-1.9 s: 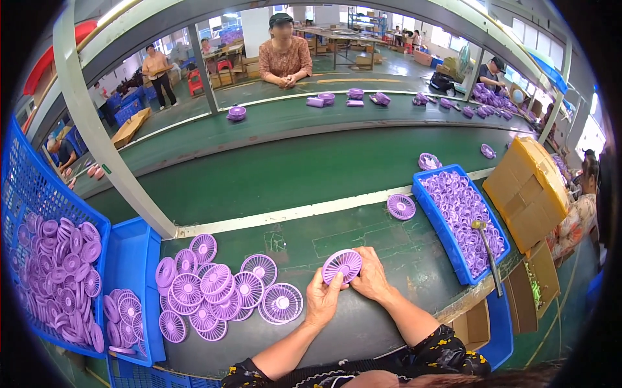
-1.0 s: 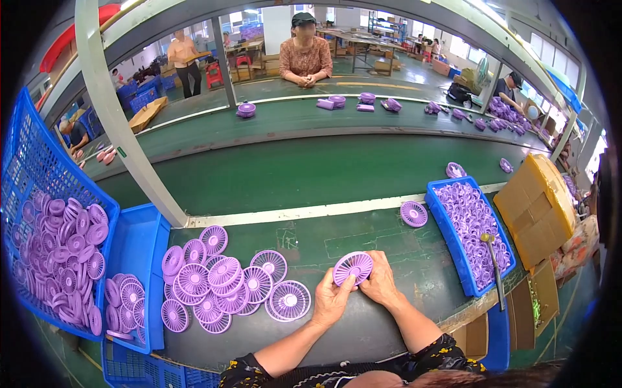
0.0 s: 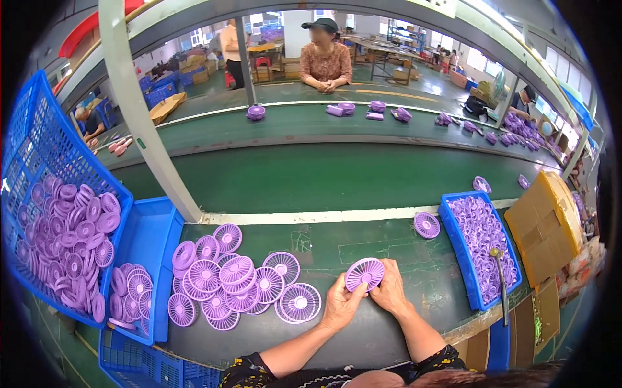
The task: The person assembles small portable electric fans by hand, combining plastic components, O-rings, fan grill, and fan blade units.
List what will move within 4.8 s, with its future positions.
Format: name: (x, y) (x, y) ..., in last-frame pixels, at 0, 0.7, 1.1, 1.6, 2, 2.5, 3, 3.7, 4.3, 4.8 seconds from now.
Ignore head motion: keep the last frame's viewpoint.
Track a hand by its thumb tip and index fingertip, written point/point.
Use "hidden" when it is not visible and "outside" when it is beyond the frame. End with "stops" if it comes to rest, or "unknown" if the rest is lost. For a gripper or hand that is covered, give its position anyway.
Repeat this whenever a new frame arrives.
purple round fan grill: (364, 275) (312, 255) (289, 247) (316, 253) (348, 275) (372, 277) (378, 285) stops
left hand: (362, 282)/(362, 275) (312, 259)/(312, 255) (288, 253)/(289, 252) (313, 262)/(306, 261) (349, 279)/(347, 272) (369, 279)/(369, 275) (375, 288)/(376, 280) stops
right hand: (366, 280)/(366, 268) (313, 258)/(317, 251) (296, 261)/(299, 251) (302, 258)/(295, 240) (412, 264)/(415, 254) (489, 218)/(492, 215) (465, 199)/(475, 195) (467, 204)/(472, 204) stops

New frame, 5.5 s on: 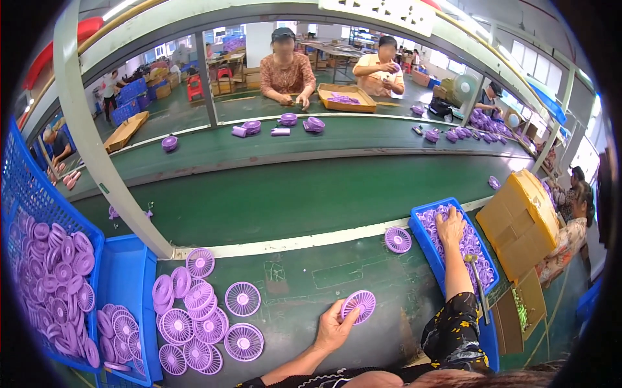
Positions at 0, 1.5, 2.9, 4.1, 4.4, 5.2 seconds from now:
purple round fan grill: (359, 307) (302, 284) (311, 285) (313, 288) (314, 292) (321, 292)
small purple ring: hidden hidden (336, 296) (314, 286) (314, 288) hidden
left hand: (357, 310)/(356, 302) (298, 284)/(299, 282) (301, 284)/(304, 278) (303, 283)/(310, 278) (305, 284)/(315, 281) (319, 290)/(317, 280)
right hand: (440, 216)/(450, 209) (315, 327)/(318, 315) (337, 303)/(335, 287) (318, 291)/(316, 281) (319, 295)/(316, 286) (325, 289)/(323, 282)

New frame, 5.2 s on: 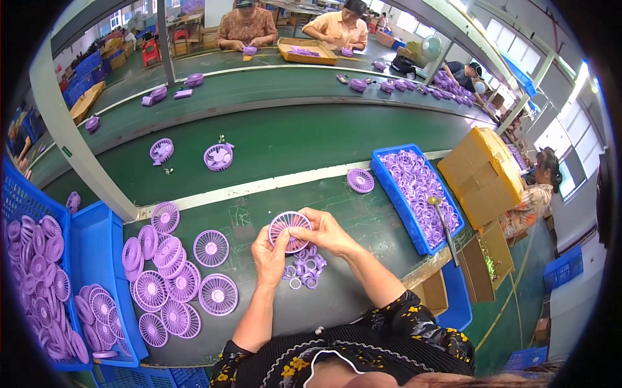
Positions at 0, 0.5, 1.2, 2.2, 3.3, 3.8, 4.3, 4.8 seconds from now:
purple round fan grill: (290, 232) (338, 188) stops
purple round fan grill: (211, 248) (211, 248) (211, 248) (276, 229) (279, 228) (283, 229) (286, 232) (290, 237)
small purple ring: hidden hidden hidden (300, 235) (314, 221) (298, 229) (286, 230) hidden
left hand: (287, 231)/(284, 222) (278, 230)/(269, 218) (253, 231)/(232, 214) (255, 223)/(271, 224) (261, 223)/(275, 225) (266, 225)/(277, 225) (273, 227)/(281, 224) (276, 229)/(286, 230)
right hand: (292, 229)/(290, 222) (334, 201)/(338, 187) (325, 253)/(319, 247) (302, 241)/(296, 227) (323, 218)/(311, 214) (298, 235)/(295, 222) (292, 234)/(288, 223) (293, 242)/(290, 232)

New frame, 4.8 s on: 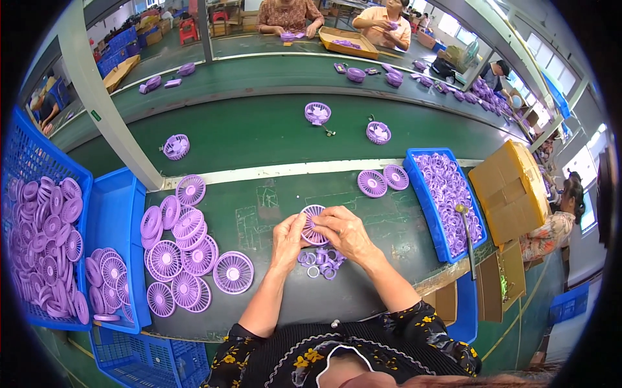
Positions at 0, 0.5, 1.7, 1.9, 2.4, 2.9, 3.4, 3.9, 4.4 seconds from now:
purple round fan grill: (315, 224) (320, 225) (319, 224) (319, 224) (340, 182) (335, 185) stops
purple round fan grill: (232, 273) (232, 273) (232, 273) (232, 273) (232, 273) (232, 273) (233, 273) (264, 255) (279, 257)
small purple ring: hidden hidden hidden hidden hidden hidden (323, 247) (309, 252) (298, 256)
left hand: (301, 214)/(312, 216) (316, 224)/(318, 219) (319, 226)/(317, 213) (319, 227)/(316, 212) (298, 212)/(284, 195) (304, 215)/(296, 201) (250, 288)/(237, 266) (255, 263)/(259, 253) (263, 260)/(271, 252)
right hand: (317, 230)/(315, 219) (319, 226)/(320, 202) (317, 219)/(318, 218) (317, 219)/(318, 217) (336, 196)/(340, 186) (330, 247)/(335, 243) (328, 242)/(328, 242) (309, 251)/(302, 242) (300, 265)/(295, 250)

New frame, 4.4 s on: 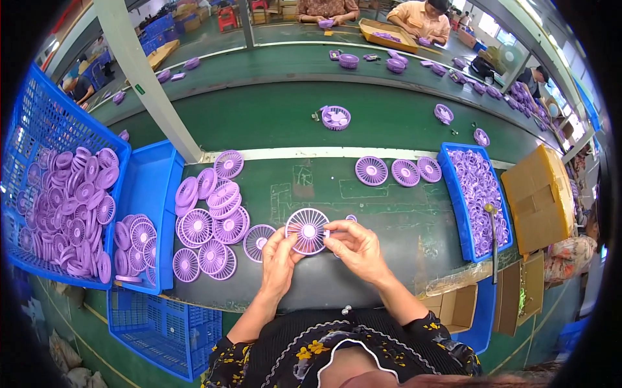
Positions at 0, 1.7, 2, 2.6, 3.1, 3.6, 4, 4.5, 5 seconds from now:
purple round fan grill: (308, 231) (321, 258) (333, 263) (332, 271) (327, 262) (305, 254) (322, 254) (348, 263) (356, 266)
left hand: (292, 234)/(301, 227) (325, 254)/(322, 245) (324, 267)/(323, 254) (324, 277)/(323, 261) (326, 266)/(324, 250) (306, 249)/(304, 239) (316, 246)/(319, 241) (348, 260)/(342, 250) (355, 263)/(352, 252)
right hand: (327, 242)/(324, 227) (326, 255)/(325, 240) (328, 258)/(325, 250) (323, 272)/(326, 263) (325, 258)/(324, 249) (316, 260)/(310, 248) (326, 256)/(325, 248) (347, 268)/(349, 250) (359, 263)/(352, 245)

